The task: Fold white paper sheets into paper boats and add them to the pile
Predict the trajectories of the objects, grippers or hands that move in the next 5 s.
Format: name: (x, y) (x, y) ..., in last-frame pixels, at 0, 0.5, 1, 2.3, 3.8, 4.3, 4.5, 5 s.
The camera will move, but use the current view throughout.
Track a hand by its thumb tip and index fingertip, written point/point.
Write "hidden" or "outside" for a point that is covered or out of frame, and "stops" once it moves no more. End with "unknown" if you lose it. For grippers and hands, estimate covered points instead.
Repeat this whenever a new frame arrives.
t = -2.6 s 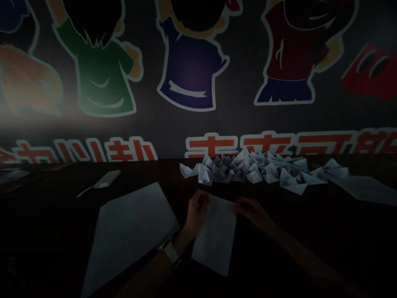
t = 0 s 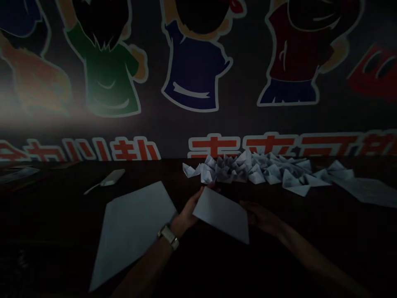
white paper sheet: (222, 215) (227, 211) (223, 218) (230, 218) stops
left hand: (204, 187)/(214, 186) (204, 187)/(216, 188) (206, 195)/(213, 190) (227, 227)/(232, 215) (227, 222)/(227, 210) (226, 218)/(229, 205) unknown

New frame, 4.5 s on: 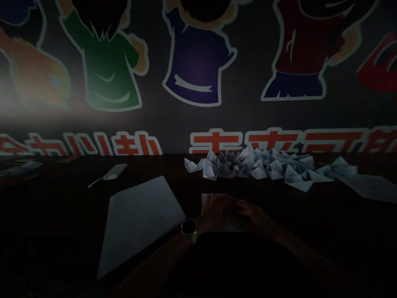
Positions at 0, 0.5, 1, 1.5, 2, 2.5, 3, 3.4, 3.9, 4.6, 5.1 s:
white paper sheet: (231, 214) (233, 214) (235, 215) (235, 219) (248, 213) (264, 235) (265, 236) (267, 238) (241, 206) stops
right hand: (237, 220)/(228, 212) (237, 208)/(229, 201) (242, 212)/(241, 210) (270, 220)/(271, 223) (254, 257)/(242, 219) (280, 291)/(264, 265) (291, 297)/(271, 268) (293, 286)/(274, 273) (246, 202)/(247, 208) (246, 201)/(247, 202) (249, 201)/(246, 201)

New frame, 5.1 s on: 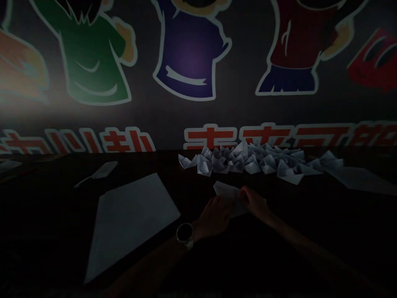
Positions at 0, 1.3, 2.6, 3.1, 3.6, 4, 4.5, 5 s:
white paper sheet: (234, 199) (235, 199) (239, 201) (240, 198) (242, 216) (227, 198) stops
left hand: (230, 216)/(237, 205) (232, 216)/(239, 206) (232, 215)/(240, 206) (225, 212)/(239, 206) (227, 214)/(234, 212) (225, 214)/(226, 202) (225, 213)/(229, 203) (222, 209)/(226, 207)
right hand: (242, 196)/(240, 196) (240, 194)/(239, 195) (249, 228)/(247, 208) (238, 243)/(229, 218) (241, 208)/(230, 201) (240, 213)/(233, 200) (238, 211)/(235, 201) (237, 208)/(231, 206)

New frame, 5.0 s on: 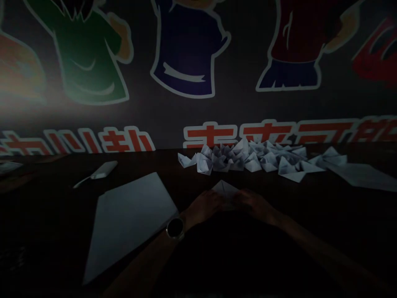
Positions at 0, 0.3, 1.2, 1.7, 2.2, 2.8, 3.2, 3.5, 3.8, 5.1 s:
left hand: (222, 208)/(226, 206) (220, 201)/(221, 203) (220, 199)/(217, 200) (220, 199)/(217, 200) (219, 200)/(217, 200) (214, 199)/(209, 200) (197, 199)/(196, 198) (220, 214)/(225, 198) (226, 227)/(230, 204) unknown
right hand: (237, 207)/(231, 205) (238, 200)/(235, 200) (238, 196)/(240, 199) (240, 197)/(239, 199) (238, 205)/(226, 200) (239, 222)/(227, 203) (238, 224)/(227, 203) unknown

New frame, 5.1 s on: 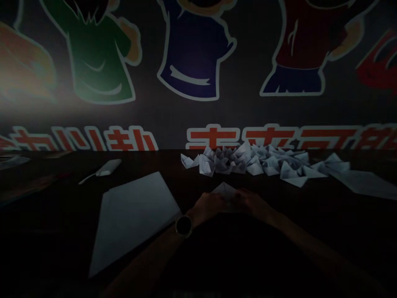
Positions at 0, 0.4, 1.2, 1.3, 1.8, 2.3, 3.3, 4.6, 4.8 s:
white paper sheet: (227, 197) (228, 198) (230, 198) (232, 198) (230, 199) (229, 199) (227, 186) (231, 198) (230, 195)
right hand: (235, 205)/(231, 205) (237, 199)/(234, 201) (246, 195)/(245, 196) (248, 195)/(245, 196) (247, 195)/(246, 196) (255, 198)/(248, 194) (253, 189)/(233, 193) (244, 204)/(238, 195) (239, 217)/(232, 202)

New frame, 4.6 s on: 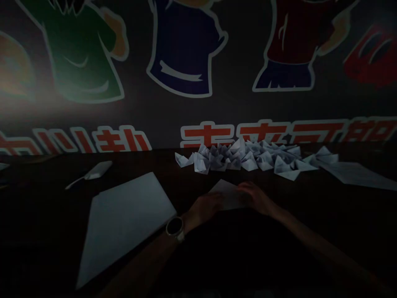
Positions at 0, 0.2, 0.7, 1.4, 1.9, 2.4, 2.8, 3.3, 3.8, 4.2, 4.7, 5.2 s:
left hand: (221, 206)/(228, 201) (224, 210)/(229, 201) (219, 198)/(221, 201) (215, 199)/(217, 202) (236, 215)/(233, 199) (228, 229)/(223, 202) (229, 229)/(223, 203) (219, 203)/(220, 206) (217, 202)/(217, 204) (215, 192)/(213, 194) (213, 192)/(213, 194) (217, 192)/(223, 186)
right hand: (239, 200)/(234, 192) (235, 214)/(228, 200) (238, 198)/(237, 200) (240, 196)/(240, 196) (240, 197)/(240, 197) (239, 196)/(242, 197) (252, 195)/(255, 197) (245, 205)/(241, 204) (243, 198)/(241, 200) (240, 190)/(240, 193) stops

